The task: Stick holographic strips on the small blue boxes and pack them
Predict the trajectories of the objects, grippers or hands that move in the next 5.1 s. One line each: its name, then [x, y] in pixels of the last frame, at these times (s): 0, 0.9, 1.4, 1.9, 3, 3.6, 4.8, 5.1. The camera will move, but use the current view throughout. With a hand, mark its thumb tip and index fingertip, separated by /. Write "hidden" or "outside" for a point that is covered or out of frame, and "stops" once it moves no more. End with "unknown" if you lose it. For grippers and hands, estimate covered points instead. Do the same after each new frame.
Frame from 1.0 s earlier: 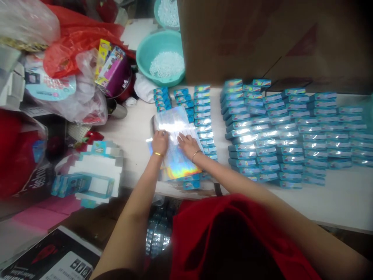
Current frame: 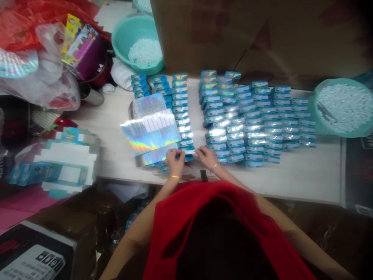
left hand: [183, 153]/[182, 156] [184, 158]/[189, 151] [137, 121]/[140, 119] [141, 129]/[144, 129] [183, 160]/[182, 161] [182, 161]/[180, 157] [191, 160]/[190, 138] [191, 159]/[194, 137]

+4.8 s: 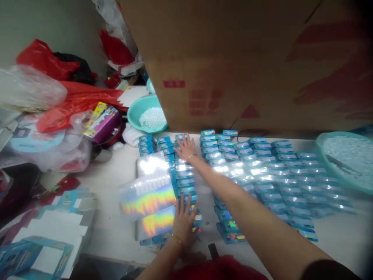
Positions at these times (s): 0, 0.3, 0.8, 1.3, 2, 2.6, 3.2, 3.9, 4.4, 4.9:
holographic sheet of pre-cut strips: [147, 195] [147, 195] [147, 195] [152, 192] [168, 237] [225, 242] [224, 241] [208, 232] stops
stack of holographic sheets: [154, 171] [154, 171] [154, 171] [154, 171] [154, 171] [158, 195] [154, 194] [149, 194] [160, 197] [158, 197]
row of small blue boxes: [186, 179] [187, 177] [201, 176] stops
left hand: [201, 233]/[198, 201] [201, 230]/[203, 200] [220, 229]/[220, 195] [147, 188]/[146, 178] [137, 218]/[139, 215] [155, 186]/[141, 179] unknown
right hand: [176, 149]/[178, 138] [176, 149]/[178, 140] [188, 147]/[189, 137] [192, 178]/[187, 167] [154, 211]/[158, 213] [219, 205]/[222, 215] [224, 205]/[229, 215] [203, 199]/[208, 209] [205, 198]/[209, 207] [206, 201]/[210, 209]

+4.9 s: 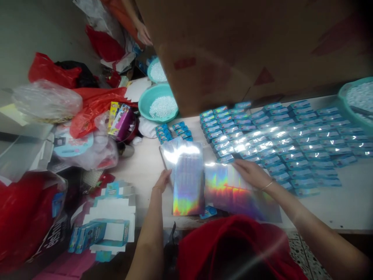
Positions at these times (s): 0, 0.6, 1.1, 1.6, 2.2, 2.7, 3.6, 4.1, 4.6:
holographic sheet of pre-cut strips: [239, 191] [237, 188] [237, 190] [239, 194] [240, 192] [243, 190] [241, 192] [233, 193] [224, 194]
stack of holographic sheets: [185, 176] [185, 171] [179, 170] [179, 170] [179, 168] [181, 176] [165, 186] [76, 231] [91, 204]
left hand: [171, 169]/[172, 170] [185, 173]/[180, 174] [180, 176]/[170, 167] [167, 169]/[163, 167] [164, 158]/[162, 156] [172, 142]/[166, 132] [137, 155]/[130, 164] [57, 163]/[41, 170] [113, 165]/[110, 162]

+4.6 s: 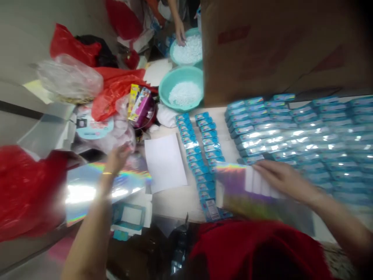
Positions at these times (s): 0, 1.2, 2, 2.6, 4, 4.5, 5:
holographic sheet of pre-cut strips: [261, 198] [223, 171] [221, 170] [221, 170] [223, 171] [221, 168] [224, 164]
stack of holographic sheets: [108, 185] [132, 179] stops
holographic strip: hidden hidden [207, 119] [204, 114] [199, 115] stops
left hand: [135, 151]/[131, 148] [212, 164]/[212, 164] [200, 118]/[199, 121] [199, 113]/[199, 116] [201, 156]/[198, 158] [201, 160]/[205, 157] [200, 126]/[195, 124]
right hand: [256, 168]/[253, 173] [216, 152]/[215, 155] [215, 114]/[216, 118] [210, 110]/[210, 113] [207, 152]/[206, 153] [207, 151]/[207, 154] [207, 148]/[202, 147]

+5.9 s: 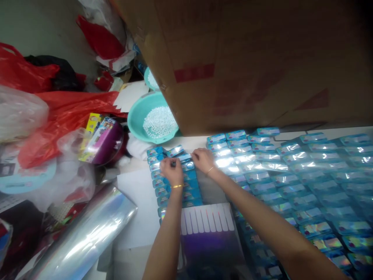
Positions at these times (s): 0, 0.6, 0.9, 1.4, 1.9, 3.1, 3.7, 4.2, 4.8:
holographic sheet of pre-cut strips: [211, 236] [211, 236] [211, 236] [199, 277] [280, 240] [277, 203] stops
holographic strip: hidden hidden hidden hidden hidden [210, 188] [191, 166] [190, 167] [195, 170]
left hand: [177, 159]/[177, 162] [180, 159]/[169, 156] [179, 177]/[178, 174] [173, 228]/[175, 222] [247, 210]/[248, 203] [199, 186]/[195, 189] [183, 167]/[182, 169] [182, 177]/[186, 168] [239, 182]/[237, 184]
right hand: [192, 154]/[193, 158] [196, 161]/[188, 155] [194, 176]/[191, 173] [182, 222]/[182, 226] [254, 188]/[253, 194] [215, 186]/[215, 192] [198, 164]/[196, 166] [195, 175]/[190, 167] [246, 180]/[241, 182]

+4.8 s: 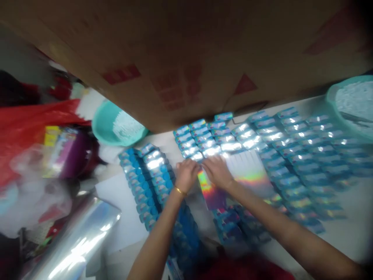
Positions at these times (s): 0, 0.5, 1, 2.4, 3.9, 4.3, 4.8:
holographic sheet of pre-cut strips: [235, 179] [238, 182] [235, 181] [235, 181] hidden hidden outside
holographic strip: hidden hidden [172, 189] [163, 172] hidden hidden hidden
left hand: [202, 169]/[201, 171] [199, 174]/[202, 173] [164, 194]/[161, 198] [160, 179]/[162, 172] unknown
right hand: [206, 166]/[204, 169] [201, 165]/[200, 171] [183, 186]/[183, 184] [176, 183]/[169, 174] unknown

